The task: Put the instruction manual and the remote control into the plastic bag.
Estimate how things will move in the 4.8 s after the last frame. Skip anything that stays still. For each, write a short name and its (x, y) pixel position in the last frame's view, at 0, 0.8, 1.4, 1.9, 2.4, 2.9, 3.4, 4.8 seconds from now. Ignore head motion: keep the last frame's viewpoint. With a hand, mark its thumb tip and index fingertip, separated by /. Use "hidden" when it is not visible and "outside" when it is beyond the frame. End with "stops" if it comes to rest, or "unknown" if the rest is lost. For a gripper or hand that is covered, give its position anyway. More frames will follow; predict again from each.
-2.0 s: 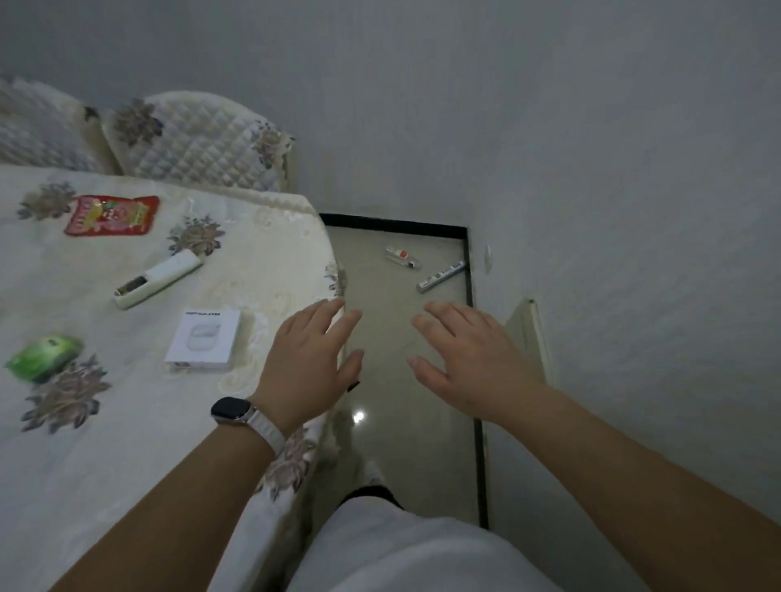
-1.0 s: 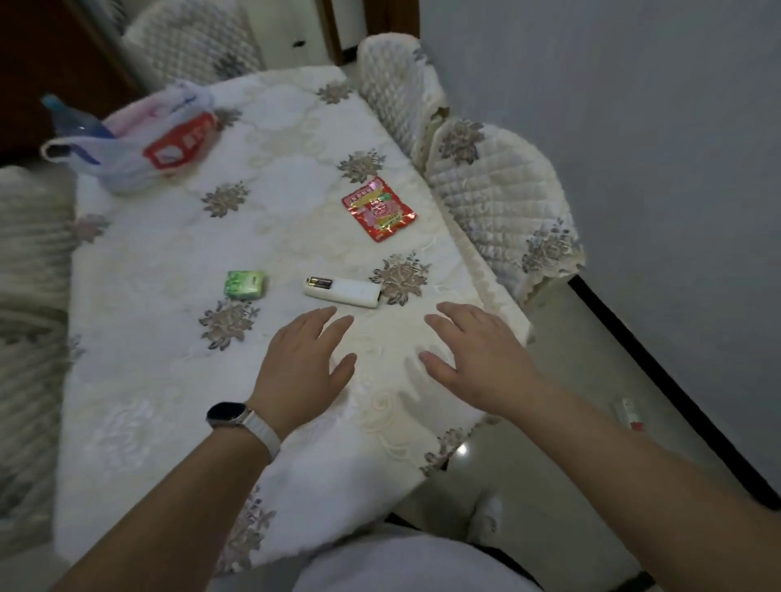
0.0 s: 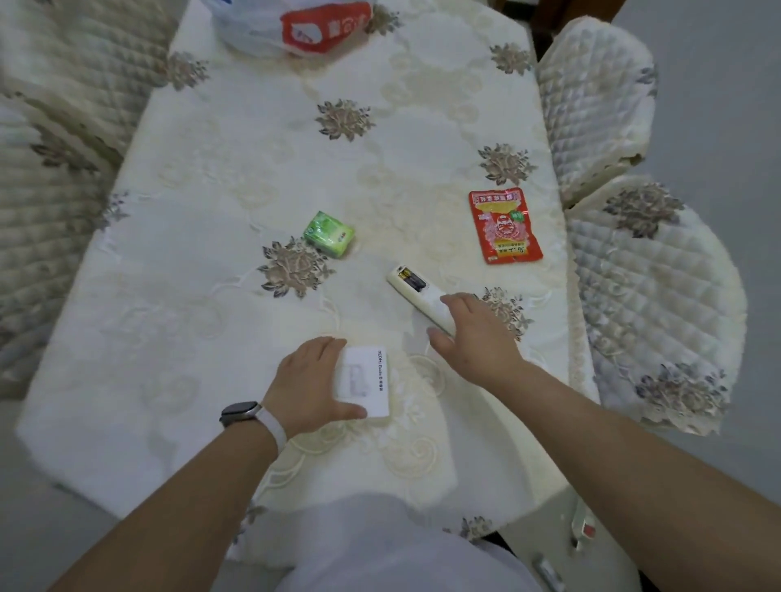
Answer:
white instruction manual: (361, 381) (369, 416) (293, 460) outside outside outside outside outside
white remote control: (426, 299) (416, 303) (368, 339) (89, 494) outside outside outside outside
left hand: (365, 413)/(342, 341) (385, 433)/(342, 388) (291, 453)/(262, 455) outside outside outside outside outside
right hand: (432, 330)/(446, 300) (436, 328)/(439, 299) (389, 383)/(389, 341) outside/(58, 533) outside outside outside outside

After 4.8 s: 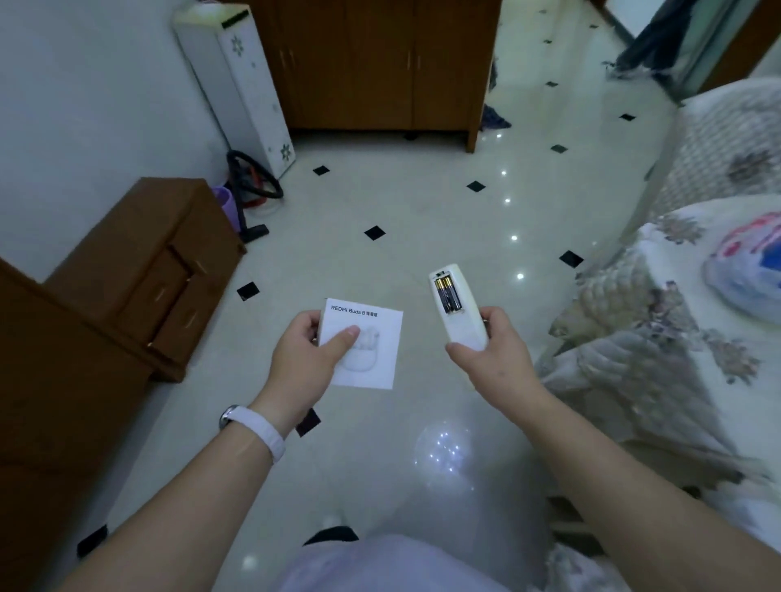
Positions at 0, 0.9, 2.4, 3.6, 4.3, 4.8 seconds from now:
white instruction manual: (360, 344) (466, 142) (639, 62) outside outside outside
white remote control: (459, 310) (532, 126) (678, 51) outside outside outside
left hand: (353, 327)/(339, 321) (468, 137)/(462, 135) (648, 74)/(648, 74) outside outside outside
right hand: (451, 344)/(469, 316) (525, 166)/(549, 154) (658, 113)/(687, 116) outside outside (762, 238)/(771, 261)

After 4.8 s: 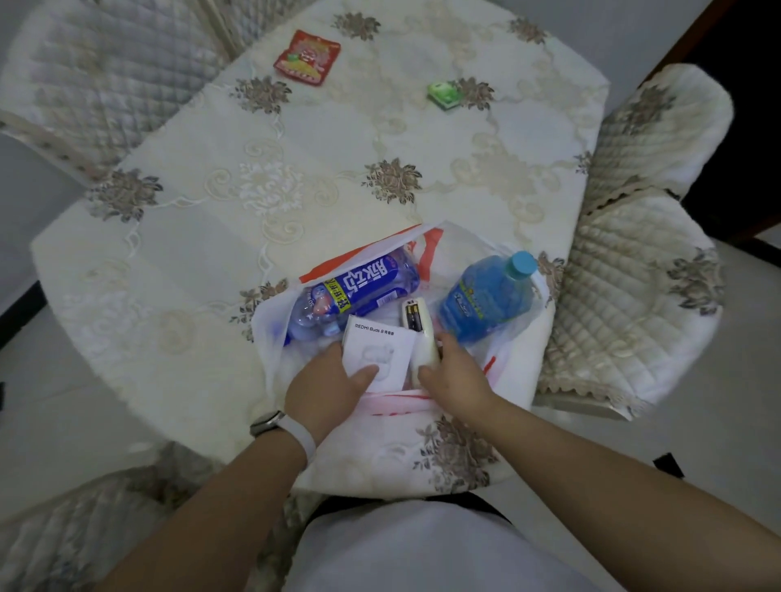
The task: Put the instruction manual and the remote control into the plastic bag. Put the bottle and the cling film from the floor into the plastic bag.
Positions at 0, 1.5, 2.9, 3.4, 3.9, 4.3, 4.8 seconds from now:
white instruction manual: (377, 355) (747, 537) hidden hidden hidden hidden hidden
white remote control: (420, 333) (758, 496) hidden hidden hidden hidden hidden
left hand: (373, 363)/(357, 349) outside outside outside outside outside outside
right hand: (422, 368)/(430, 339) outside outside outside outside outside outside

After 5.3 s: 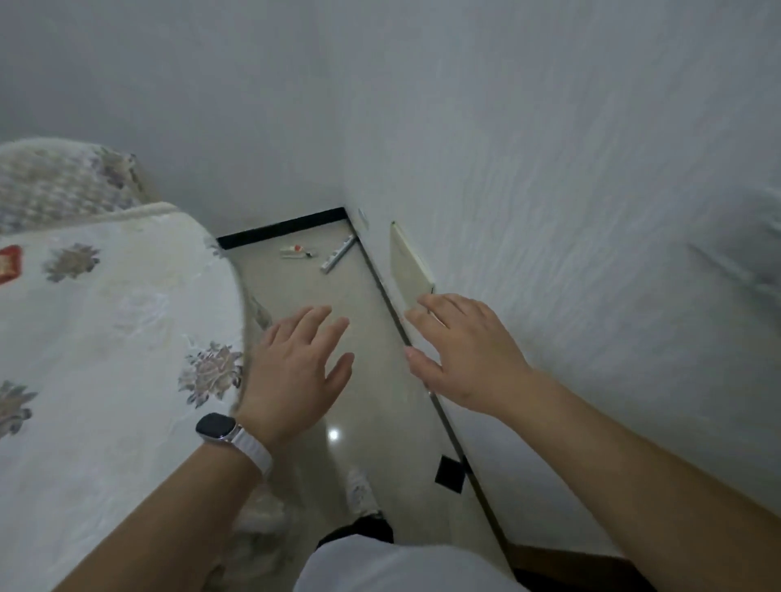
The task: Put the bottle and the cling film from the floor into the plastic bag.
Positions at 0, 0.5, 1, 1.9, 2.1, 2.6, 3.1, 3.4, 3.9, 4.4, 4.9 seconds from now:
clear bottle with red label: (297, 253) (297, 253) (297, 253) (297, 253) (297, 253) (297, 253) (297, 253) (298, 251) (294, 247) (264, 197) (216, 128)
roll of cling film: (338, 253) (338, 253) (338, 253) (338, 253) (338, 253) (338, 253) (338, 253) (339, 251) (329, 240) (297, 185) (254, 118)
left hand: (346, 356)/(337, 324) (274, 224)/(269, 208) (270, 144)/(262, 138) (238, 114)/(240, 116) (235, 113)/(238, 115) (268, 162)/(267, 159) (296, 228)/(295, 226) (300, 254)/(299, 247) (298, 249)/(291, 245) (271, 199)/(263, 198) (226, 127)/(212, 131)
right hand: (413, 350)/(419, 320) (327, 210)/(335, 201) (293, 130)/(296, 130) (265, 109)/(272, 111) (266, 106)/(276, 111) (295, 160)/(303, 163) (327, 229)/(336, 228) (330, 249)/(342, 249) (322, 244)/(328, 239) (293, 189)/(296, 185) (254, 123)/(253, 119)

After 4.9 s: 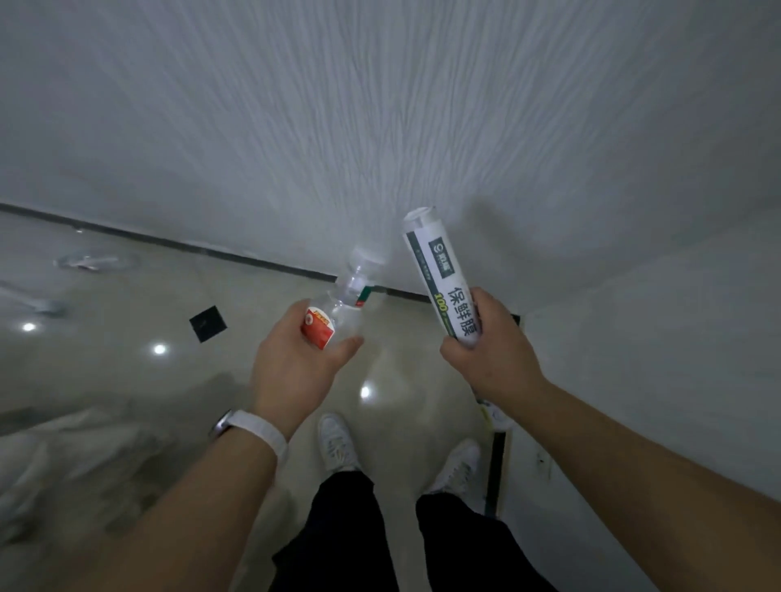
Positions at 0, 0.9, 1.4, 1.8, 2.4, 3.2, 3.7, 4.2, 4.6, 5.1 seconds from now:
clear bottle with red label: (334, 317) outside hidden hidden hidden hidden hidden hidden hidden hidden
roll of cling film: (459, 314) (220, 151) outside outside hidden hidden hidden hidden hidden hidden
left hand: (362, 333)/(325, 306) outside unknown
right hand: (446, 341)/(454, 318) (190, 196)/(166, 120) outside unknown

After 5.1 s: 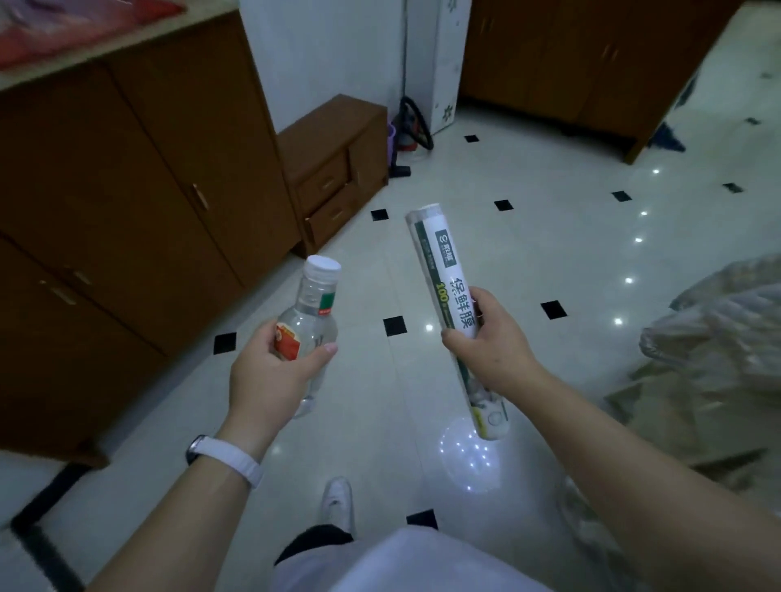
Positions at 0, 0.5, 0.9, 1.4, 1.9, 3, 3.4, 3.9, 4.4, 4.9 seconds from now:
clear bottle with red label: (307, 333) (375, 199) (491, 143) (608, 108) (697, 71) outside outside outside outside outside
roll of cling film: (459, 319) (494, 229) (580, 183) (704, 147) outside outside outside outside outside outside
left hand: (332, 345)/(308, 336) (390, 210)/(379, 197) (500, 156)/(493, 143) (615, 120)/(609, 110) (703, 79)/(697, 75) outside outside outside outside outside
right hand: (447, 333)/(449, 306) (480, 239)/(492, 221) (567, 187)/(580, 176) (689, 149)/(706, 139) (761, 97)/outside outside outside outside outside outside

